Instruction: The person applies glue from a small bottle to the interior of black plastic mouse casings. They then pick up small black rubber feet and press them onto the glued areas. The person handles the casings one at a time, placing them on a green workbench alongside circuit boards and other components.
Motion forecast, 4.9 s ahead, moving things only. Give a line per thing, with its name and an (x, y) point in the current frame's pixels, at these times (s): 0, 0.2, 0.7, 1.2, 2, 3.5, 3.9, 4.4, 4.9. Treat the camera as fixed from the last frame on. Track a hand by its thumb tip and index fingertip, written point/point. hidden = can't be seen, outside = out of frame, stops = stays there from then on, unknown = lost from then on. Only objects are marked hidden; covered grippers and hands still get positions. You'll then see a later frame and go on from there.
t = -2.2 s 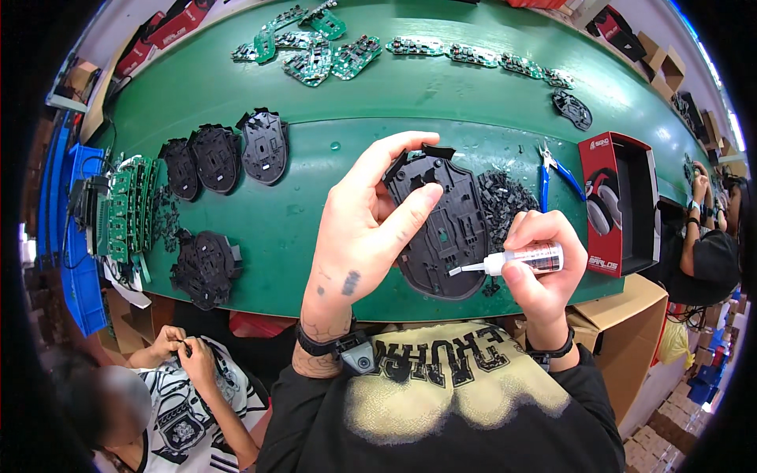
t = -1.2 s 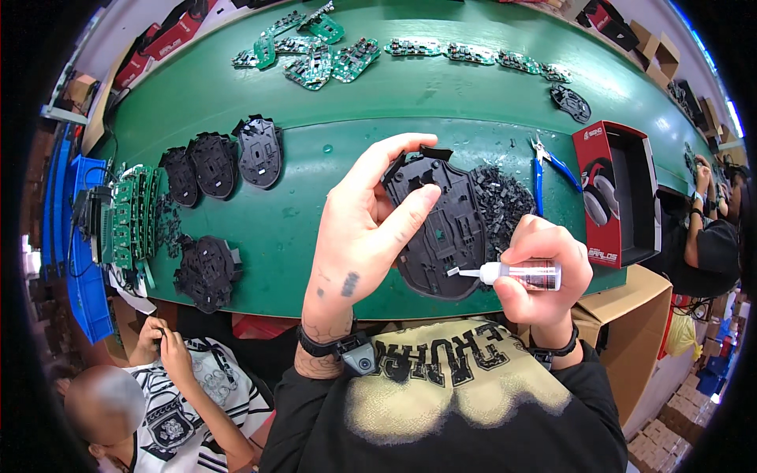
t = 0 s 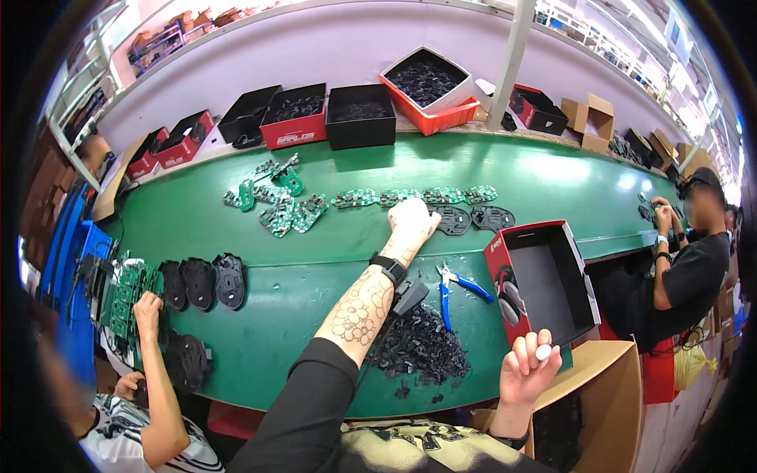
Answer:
small white glue bottle: (543, 352) (548, 352) (522, 344) (434, 346) (352, 380) (420, 355) (514, 354) (529, 354) (530, 353)
black mouse casing: (229, 281) (229, 281) (230, 282) (226, 284) (297, 349) (328, 343) (395, 239) (429, 222) (448, 221)
left hand: (436, 217)/(420, 218) (438, 213)/(414, 217) (225, 273)/(220, 255) (229, 268)/(224, 251) (291, 331)/(281, 300) (311, 323)/(303, 284) (382, 223)/(380, 212) (415, 215)/(401, 203) (329, 227)/(319, 215)
right hand: (561, 345)/(545, 350) (563, 345)/(549, 354) (535, 334)/(523, 341) (451, 335)/(440, 334) (336, 383)/(346, 366) (426, 353)/(426, 341) (529, 350)/(517, 345) (542, 349)/(533, 346) (546, 344)/(533, 345)

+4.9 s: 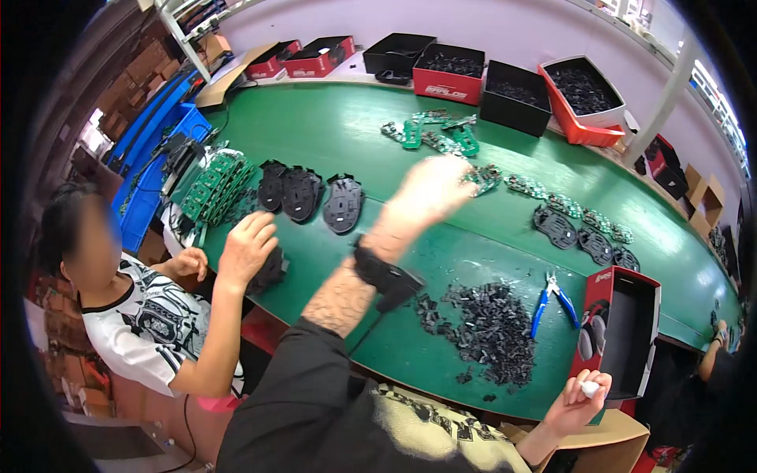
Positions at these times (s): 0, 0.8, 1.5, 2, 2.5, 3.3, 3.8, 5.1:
small white glue bottle: (590, 389) (524, 349) (460, 351) (461, 356) (493, 360) (595, 389) (599, 392) (601, 392)
black mouse casing: (343, 203) (347, 196) (409, 301) (410, 301) (419, 302) (534, 214) (547, 220) (561, 225)
left hand: (474, 190)/(465, 174) (341, 180)/(336, 163) (405, 280)/(407, 243) (407, 284)/(411, 246) (415, 283)/(418, 247) (520, 201)/(506, 189) (527, 209)/(513, 203) (504, 180)/(508, 163)
right hand: (606, 388)/(595, 383) (537, 346)/(536, 339) (440, 354)/(461, 337) (441, 355)/(460, 341) (486, 366)/(507, 346) (613, 389)/(601, 385) stops

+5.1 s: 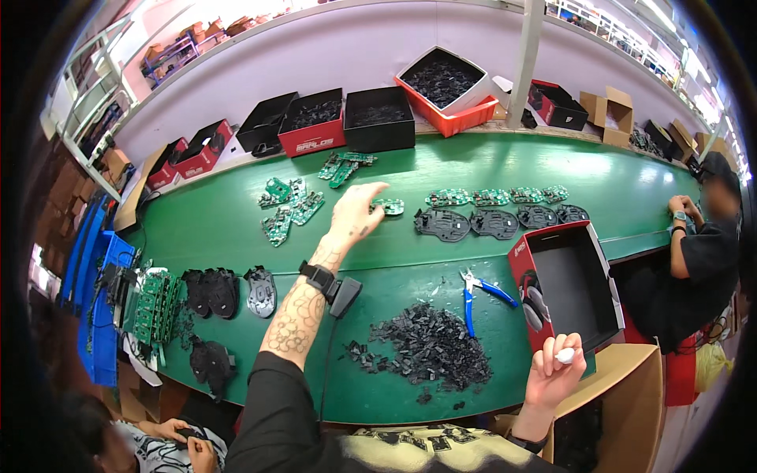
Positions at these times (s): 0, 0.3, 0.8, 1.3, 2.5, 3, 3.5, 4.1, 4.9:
small white glue bottle: (565, 356) (566, 356) (567, 355) (556, 346) (391, 382) (411, 380) (534, 347) (563, 350) (548, 346)
black mouse casing: (260, 291) (260, 291) (260, 291) (261, 293) (290, 345) (301, 344) (383, 237) (425, 227) (425, 227)
green circuit board: (387, 206) (402, 204) (415, 204) stops
left hand: (383, 208)/(381, 189) (402, 214)/(401, 200) (353, 213)/(353, 191) (260, 281)/(254, 266) (327, 328)/(318, 300) (341, 327)/(331, 299) (375, 229)/(363, 219) (390, 183)/(381, 168) (290, 198)/(284, 192)
right hand: (584, 349)/(568, 349) (583, 347)/(568, 351) (583, 347)/(569, 347) (570, 337)/(557, 342) (372, 381)/(387, 367) (393, 385)/(411, 366) (547, 343)/(537, 342) (583, 343)/(569, 344) (567, 339)/(556, 340)

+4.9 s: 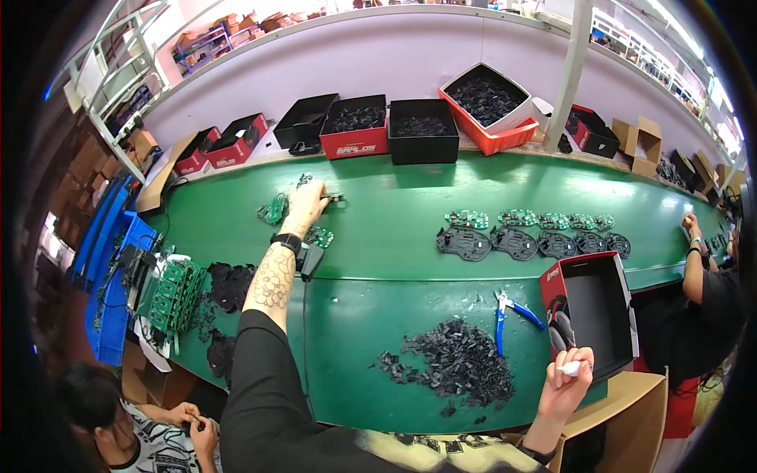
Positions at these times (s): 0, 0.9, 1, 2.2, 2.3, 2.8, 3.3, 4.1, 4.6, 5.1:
small white glue bottle: (570, 368) (578, 381) (577, 381) (559, 361) (556, 366) (486, 383) (481, 380) (483, 376) (488, 376) (472, 362)
black mouse casing: (240, 287) (240, 287) (240, 287) (241, 302) (242, 294) (357, 378) (350, 378) (343, 366) (354, 366) (352, 374)
green circuit board: (328, 197) (435, 216) (437, 216) (440, 225) stops
left hand: (327, 200)/(322, 193) (433, 221)/(433, 210) (434, 221)/(435, 210) (243, 279)/(234, 264) (239, 268)/(231, 252) (371, 347)/(370, 328) (367, 356)/(364, 330) (356, 341)/(348, 318) (362, 340)/(355, 319) (365, 349)/(357, 323)
right hand: (588, 362)/(577, 362) (596, 373)/(581, 374) (598, 372)/(582, 374) (577, 353)/(565, 356) (575, 355)/(563, 357) (500, 376)/(490, 371) (495, 371)/(486, 366) (496, 370)/(487, 365) (503, 367)/(493, 362) (472, 366)/(469, 348)

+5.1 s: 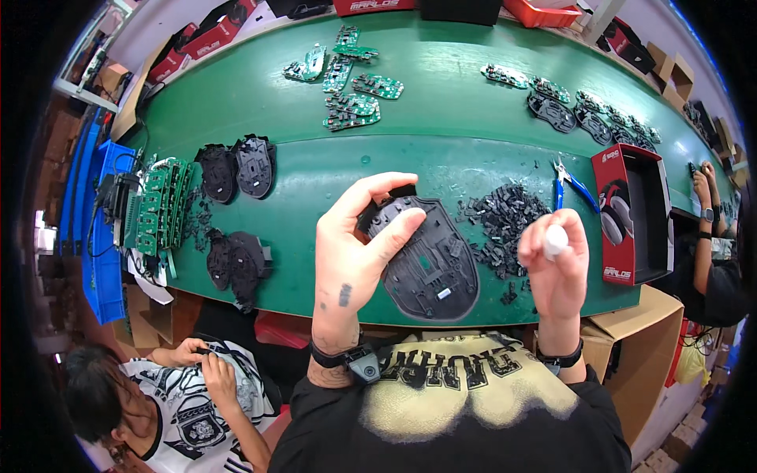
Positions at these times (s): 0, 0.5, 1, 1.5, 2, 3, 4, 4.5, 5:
small white glue bottle: (556, 240) (452, 155) (424, 154) (424, 154) (424, 154) (419, 156) (422, 287) (421, 285) (548, 237)
black mouse casing: (423, 257) (344, 255) (317, 230) (332, 228) (331, 227) (266, 224) (248, 244) (261, 243) (398, 183)
left hand: (424, 218)/(409, 182) (369, 220)/(352, 189) (370, 207)/(348, 179) (375, 204)/(356, 178) (382, 208)/(360, 178) (330, 195)/(320, 164) (338, 209)/(339, 171) (345, 210)/(346, 173) (391, 163)/(401, 135)
right hand: (561, 245)/(550, 222) (449, 167)/(442, 149) (417, 223)/(425, 209) (410, 225)/(409, 209) (410, 224)/(417, 210) (422, 169)/(424, 138) (427, 293)/(431, 265) (424, 287)/(427, 267) (575, 243)/(550, 216)

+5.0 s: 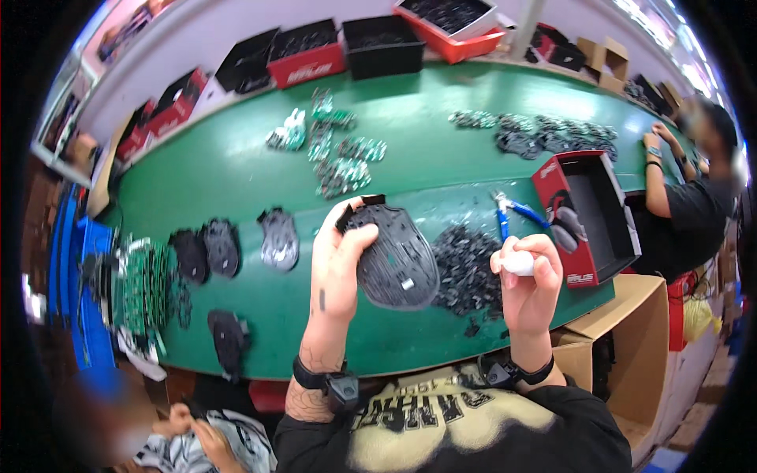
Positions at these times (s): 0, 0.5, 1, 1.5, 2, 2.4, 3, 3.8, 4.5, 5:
small white glue bottle: (518, 263) (596, 261) (595, 262) (594, 263) (590, 268) (591, 266) (581, 265) (588, 248) (499, 292) (490, 309)
black mouse casing: (392, 254) (492, 144) (504, 144) stops
black mouse casing: (278, 239) (278, 239) (278, 239) (278, 239) (278, 239) (278, 239) (278, 239) (288, 244) (417, 285) (421, 285)
green circuit board: hidden hidden hidden (270, 119) (434, 118) (461, 119) stops
left hand: (370, 228)/(374, 201) (463, 141)/(448, 126) (468, 138)/(439, 133) (300, 134)/(292, 122) (413, 130)/(412, 112) (441, 131)/(440, 111) (318, 149)/(311, 124) (286, 228)/(279, 210) (412, 257)/(388, 228) (421, 262)/(402, 225)
right hand: (543, 261)/(516, 244) (605, 266)/(596, 251) (607, 267)/(593, 253) (606, 268)/(593, 253) (603, 272)/(590, 259) (603, 272)/(588, 257) (595, 270)/(582, 257) (603, 244)/(587, 246) (507, 294)/(494, 279) (486, 317)/(485, 296)

